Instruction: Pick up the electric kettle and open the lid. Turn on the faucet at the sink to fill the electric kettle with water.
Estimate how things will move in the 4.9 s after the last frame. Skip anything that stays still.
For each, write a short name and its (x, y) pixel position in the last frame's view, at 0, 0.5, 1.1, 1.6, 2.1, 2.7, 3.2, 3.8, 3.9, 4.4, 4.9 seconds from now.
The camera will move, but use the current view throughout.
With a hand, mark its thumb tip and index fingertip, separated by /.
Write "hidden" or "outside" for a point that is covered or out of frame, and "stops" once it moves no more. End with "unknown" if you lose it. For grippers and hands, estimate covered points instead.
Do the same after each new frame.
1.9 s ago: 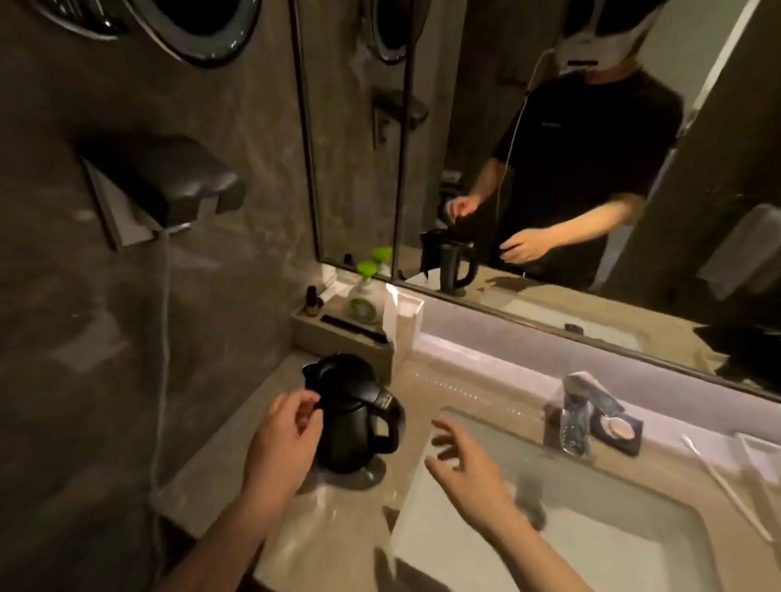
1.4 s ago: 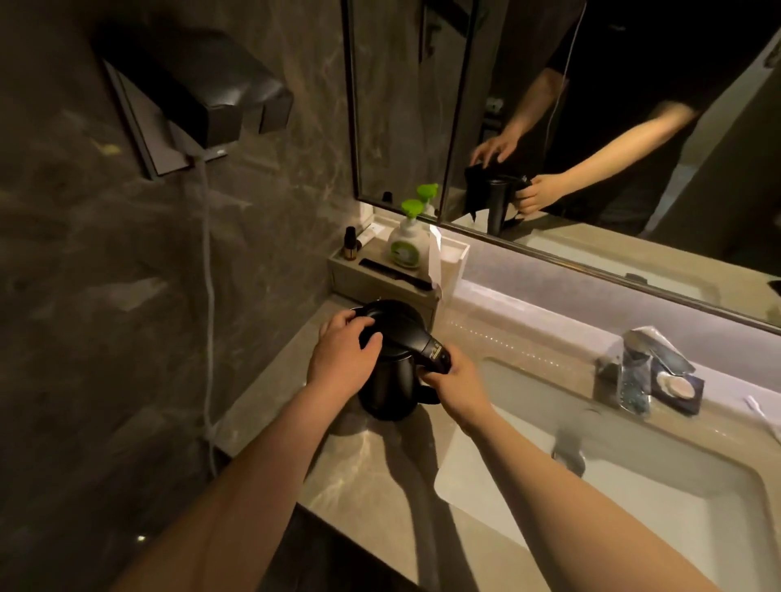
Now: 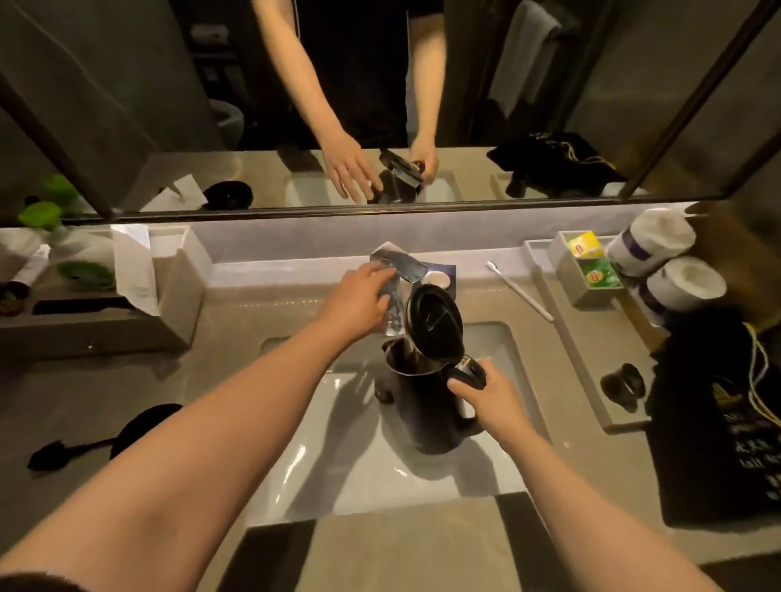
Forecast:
black electric kettle: (427, 388) (414, 369) (412, 362) (408, 365) (407, 370) stops
left hand: (386, 296)/(391, 268) (402, 294)/(409, 264) (411, 263)/(409, 255) (390, 280)/(403, 257) (387, 288)/(400, 253) (385, 292)/(400, 253) (385, 299)/(399, 253) stops
right hand: (450, 379)/(457, 372) (439, 364)/(446, 351) (436, 358)/(443, 345) (433, 359)/(439, 348) (433, 362)/(441, 355) (431, 361)/(441, 353) (430, 364)/(440, 356) stops

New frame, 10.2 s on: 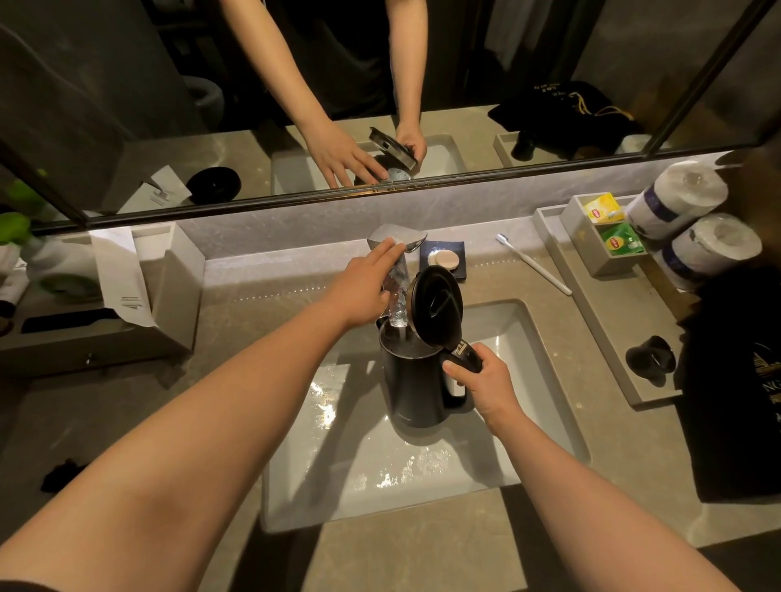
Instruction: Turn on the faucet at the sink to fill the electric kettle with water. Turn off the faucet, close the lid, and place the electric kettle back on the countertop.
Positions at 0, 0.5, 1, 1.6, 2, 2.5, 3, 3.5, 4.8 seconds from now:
black electric kettle: (420, 369) (418, 368) (420, 371) (418, 370) (418, 368) (438, 375) (485, 387) (488, 386) (86, 470)
left hand: (384, 292)/(401, 240) (382, 289)/(402, 240) (381, 285)/(402, 239) (377, 282)/(404, 240) (384, 289)/(414, 253) (439, 320)/(436, 284) (456, 348)/(449, 317) (456, 340)/(431, 311) outside
right hand: (444, 360)/(453, 354) (443, 361)/(452, 357) (444, 365)/(453, 361) (443, 366)/(452, 360) (443, 365)/(451, 357) (461, 382)/(472, 377) (518, 393)/(528, 381) (530, 387)/(538, 374) (147, 436)/(151, 414)

